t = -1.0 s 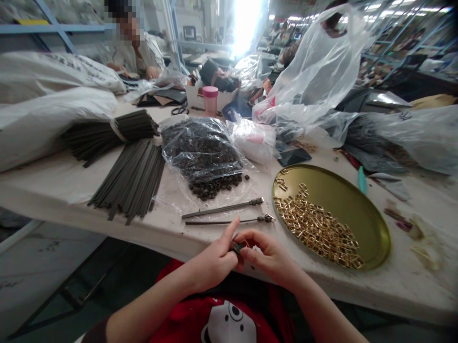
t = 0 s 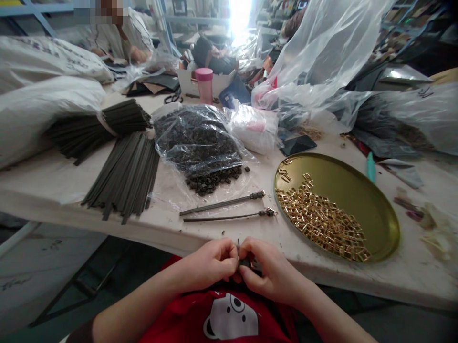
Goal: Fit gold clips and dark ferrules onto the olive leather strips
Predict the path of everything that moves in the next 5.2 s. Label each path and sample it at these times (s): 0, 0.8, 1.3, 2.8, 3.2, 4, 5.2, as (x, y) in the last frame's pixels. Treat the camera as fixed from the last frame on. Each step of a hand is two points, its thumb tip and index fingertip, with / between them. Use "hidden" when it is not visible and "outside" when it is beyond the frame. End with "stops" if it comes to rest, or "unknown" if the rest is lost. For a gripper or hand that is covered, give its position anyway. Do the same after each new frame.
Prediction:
olive leather strip with gold clip: (243, 261) (241, 262) (243, 259) (231, 206) (227, 205) stops
olive leather strip: hidden hidden hidden hidden (121, 175) (208, 265) (179, 209)
dark ferrule: (243, 261) (241, 262) (243, 260) (259, 203) (258, 202) (262, 200) (262, 200)
left hand: (241, 265)/(236, 266) (236, 266)/(237, 266) (244, 270)/(248, 269) (140, 173)/(134, 170) (130, 167)/(131, 168) (242, 241)/(242, 240) (182, 217)/(191, 207)
right hand: (245, 269)/(242, 265) (242, 263)/(243, 262) (245, 256)/(247, 259) (259, 210)/(257, 199) (263, 212)/(258, 204) (244, 217)/(244, 232) (224, 258)/(224, 256)

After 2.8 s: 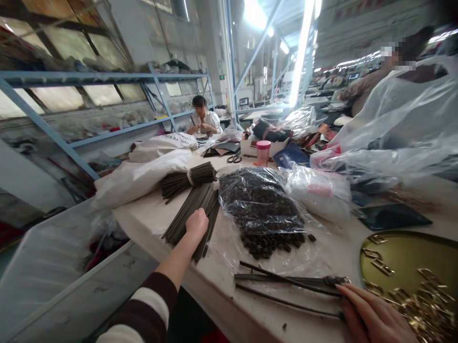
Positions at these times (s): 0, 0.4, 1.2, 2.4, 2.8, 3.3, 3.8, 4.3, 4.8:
olive leather strip: hidden (200, 221) outside (256, 280) outside outside (298, 330) (294, 315) (293, 327)
dark ferrule: (339, 293) (340, 293) (349, 295) stops
left hand: (208, 218)/(204, 214) (207, 215)/(206, 215) outside (281, 307)/(284, 295) outside outside (305, 331)/outside (295, 317)/(306, 329) (292, 334)/outside
right hand: (344, 309)/(339, 288) (356, 320)/(345, 302) (327, 318)/outside outside outside (317, 317)/(320, 331) (310, 325)/(304, 333) (308, 316)/(305, 330) (308, 334)/outside

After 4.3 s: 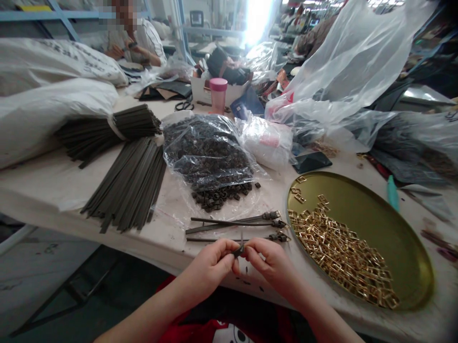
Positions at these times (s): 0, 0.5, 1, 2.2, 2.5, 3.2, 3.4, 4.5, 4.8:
olive leather strip: (235, 254) (234, 262) (231, 269) (233, 267) (226, 276) (228, 288) (226, 292) (234, 285) (217, 258)
left hand: (235, 257)/(244, 262) (232, 269)/(240, 275) (228, 280)/(240, 286) (227, 273)/(236, 277) (234, 282)/(237, 286) (236, 297)/(239, 302) (234, 304)/(238, 308) (237, 279)/(235, 283) (220, 260)/(221, 264)
right hand: (246, 251)/(243, 261) (245, 262)/(245, 269) (251, 264)/(255, 277) (246, 266)/(245, 276) (245, 276)/(245, 285) (242, 295)/(245, 297) (245, 302)/(244, 304) (247, 284)/(247, 289) (251, 311)/(261, 338)

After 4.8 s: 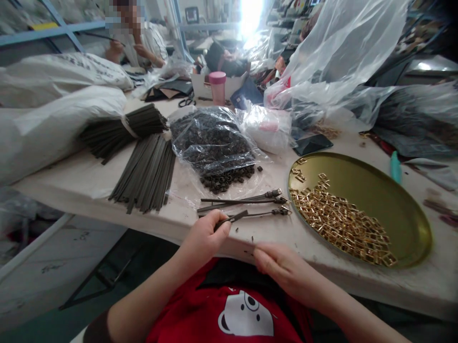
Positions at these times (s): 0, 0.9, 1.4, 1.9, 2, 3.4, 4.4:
olive leather strip: (223, 222) (220, 205) (219, 205) (237, 214) (244, 220) (245, 229) (258, 216)
dark ferrule: hidden (244, 182) (237, 180) (255, 207) (258, 211) (252, 226) (256, 217)
left hand: (226, 223)/(227, 227) (222, 205)/(226, 210) (220, 207)/(221, 213) (238, 218)/(237, 228) (242, 225)/(240, 234) (249, 230)/(251, 243) (260, 219)/(259, 225)
right hand: (253, 258)/(262, 277) (243, 184)/(242, 189) (240, 183)/(240, 186) (258, 207)/(257, 213) (261, 210)/(260, 214) (258, 224)/(259, 231) (267, 218)/(264, 224)

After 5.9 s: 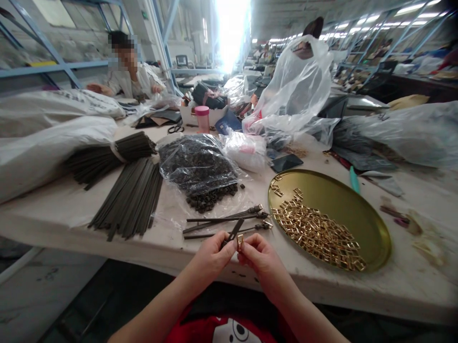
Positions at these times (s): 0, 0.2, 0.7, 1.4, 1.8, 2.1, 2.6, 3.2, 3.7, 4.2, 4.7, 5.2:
olive leather strip: (229, 238) (228, 240) (233, 243) (231, 252) (233, 253) (234, 253) (235, 256) (238, 261) (235, 257) (231, 252) (237, 263) (236, 263)
gold clip: (240, 242) (239, 246) (245, 236) (236, 253) (237, 253) (236, 254) (238, 257) (240, 261) (239, 255) (235, 251) (241, 261) (240, 255)
left hand: (240, 241)/(238, 251) (239, 242)/(237, 252) (230, 245)/(229, 260) (237, 253)/(238, 262) (237, 255)/(235, 264) (235, 254)/(231, 264) (236, 256)/(229, 264) (235, 262)/(234, 270) (236, 260)/(237, 269) (237, 253)/(237, 263) (239, 267)/(234, 284) (238, 260)/(247, 243)
right hand: (238, 242)/(242, 249) (237, 243)/(243, 250) (248, 235)/(248, 232) (240, 245)/(239, 250) (242, 249)/(242, 252) (246, 260)/(238, 256) (240, 262)/(241, 262) (246, 268)/(247, 272) (244, 257)/(242, 258) (241, 259)/(235, 252) (247, 263)/(243, 266) (243, 257)/(248, 263)

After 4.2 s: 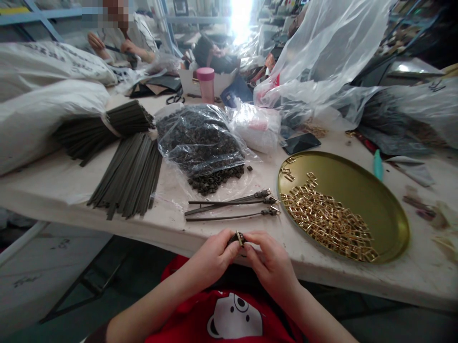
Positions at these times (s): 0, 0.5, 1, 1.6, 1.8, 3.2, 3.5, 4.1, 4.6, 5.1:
olive leather strip: (235, 239) (241, 251) (240, 252) (241, 240) (241, 234) (238, 234) (238, 236) (237, 232) (240, 240) (238, 244)
gold clip: (240, 238) (246, 250) (246, 244) (243, 237) (245, 225) (244, 240) (242, 240) (240, 231) (239, 228) (247, 239)
dark ferrule: (249, 169) (249, 169) (249, 169) (249, 169) (249, 169) (245, 233) (243, 233) (242, 230) (242, 242) (241, 242)
left hand: (242, 241)/(242, 251) (245, 257)/(238, 273) (243, 249)/(253, 230) (239, 238)/(253, 237) (241, 234)/(248, 237) (241, 231)/(241, 244) (241, 232)/(241, 245) (238, 227)/(239, 233) (241, 232)/(242, 227) (240, 251)/(246, 223)
right hand: (246, 247)/(240, 240) (253, 252)/(248, 254) (249, 247)/(254, 252) (244, 229)/(247, 237) (243, 226)/(247, 235) (248, 230)/(238, 231) (247, 235)/(235, 225) (246, 233)/(240, 229) (246, 244)/(239, 226) (245, 240)/(235, 232)

